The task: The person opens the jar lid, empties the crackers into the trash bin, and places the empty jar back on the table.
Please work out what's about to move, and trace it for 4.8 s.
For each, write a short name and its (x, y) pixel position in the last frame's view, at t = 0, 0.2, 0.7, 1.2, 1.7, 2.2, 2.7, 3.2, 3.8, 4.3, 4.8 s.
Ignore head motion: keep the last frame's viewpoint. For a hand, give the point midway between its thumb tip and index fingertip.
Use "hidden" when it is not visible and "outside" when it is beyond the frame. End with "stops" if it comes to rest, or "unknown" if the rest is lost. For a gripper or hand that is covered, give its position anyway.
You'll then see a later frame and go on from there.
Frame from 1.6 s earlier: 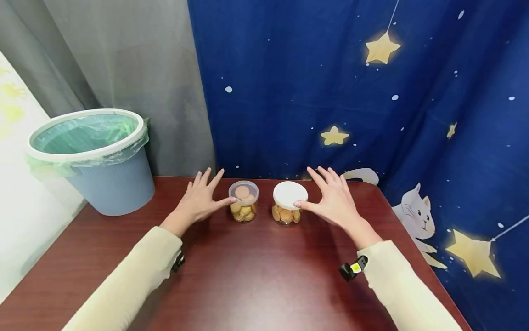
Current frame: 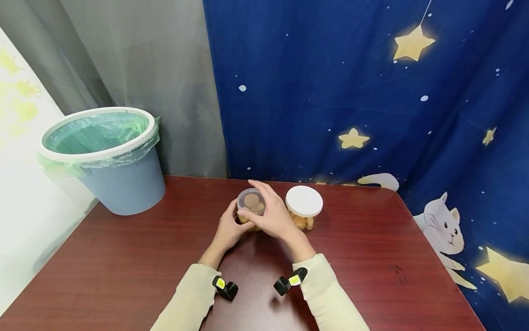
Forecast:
right hand: (240, 196) (239, 200) (242, 202) (242, 204) (249, 203) (253, 203) (249, 200) (252, 203) stops

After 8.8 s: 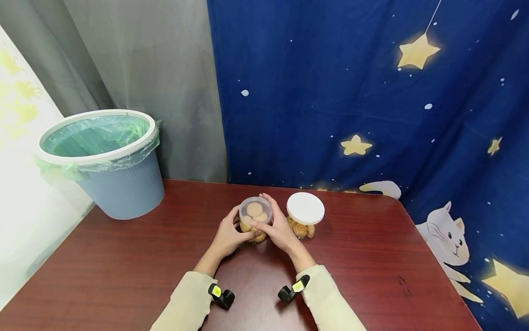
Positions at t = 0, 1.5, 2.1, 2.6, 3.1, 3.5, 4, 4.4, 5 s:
translucent round lid: (256, 210) (256, 210) (256, 210) (256, 209) (256, 208) (256, 209) (257, 203) (268, 213) (277, 223)
right hand: (252, 207) (255, 210) (256, 213) (256, 208) (251, 209) (251, 209) (253, 203) (263, 212) (273, 222)

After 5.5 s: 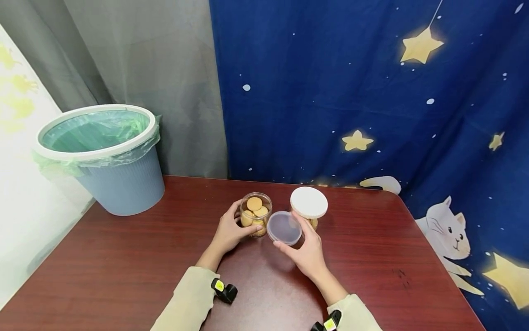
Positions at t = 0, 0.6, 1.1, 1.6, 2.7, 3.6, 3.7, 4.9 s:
clear plastic jar: (255, 215) (253, 213) (253, 212) (253, 211) (253, 211) (253, 211) (253, 211) (252, 203)
bunch of round crackers: (254, 216) (251, 215) (252, 214) (252, 212) (251, 213) (252, 212) (251, 212) (251, 204)
cookie jar with white lid: (308, 209) (311, 205) (314, 199) stops
left hand: (249, 213) (247, 211) (247, 211) (247, 209) (225, 196) (71, 131) (49, 126) (33, 144)
right hand: (279, 227) (280, 229) (278, 218) (276, 218) (268, 213) (252, 209) (250, 208) (243, 198)

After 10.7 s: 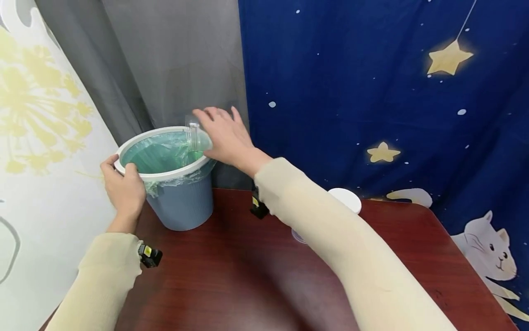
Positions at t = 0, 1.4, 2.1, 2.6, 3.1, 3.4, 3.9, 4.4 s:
clear plastic jar: (202, 135) (275, 195) (280, 201) stops
left hand: (111, 159) (113, 159) (112, 159) (113, 159) (113, 158) (109, 156) (143, 155) (248, 178)
right hand: (194, 130) (271, 191) (276, 197) (291, 201) (322, 204) (338, 201) (346, 203) (344, 207)

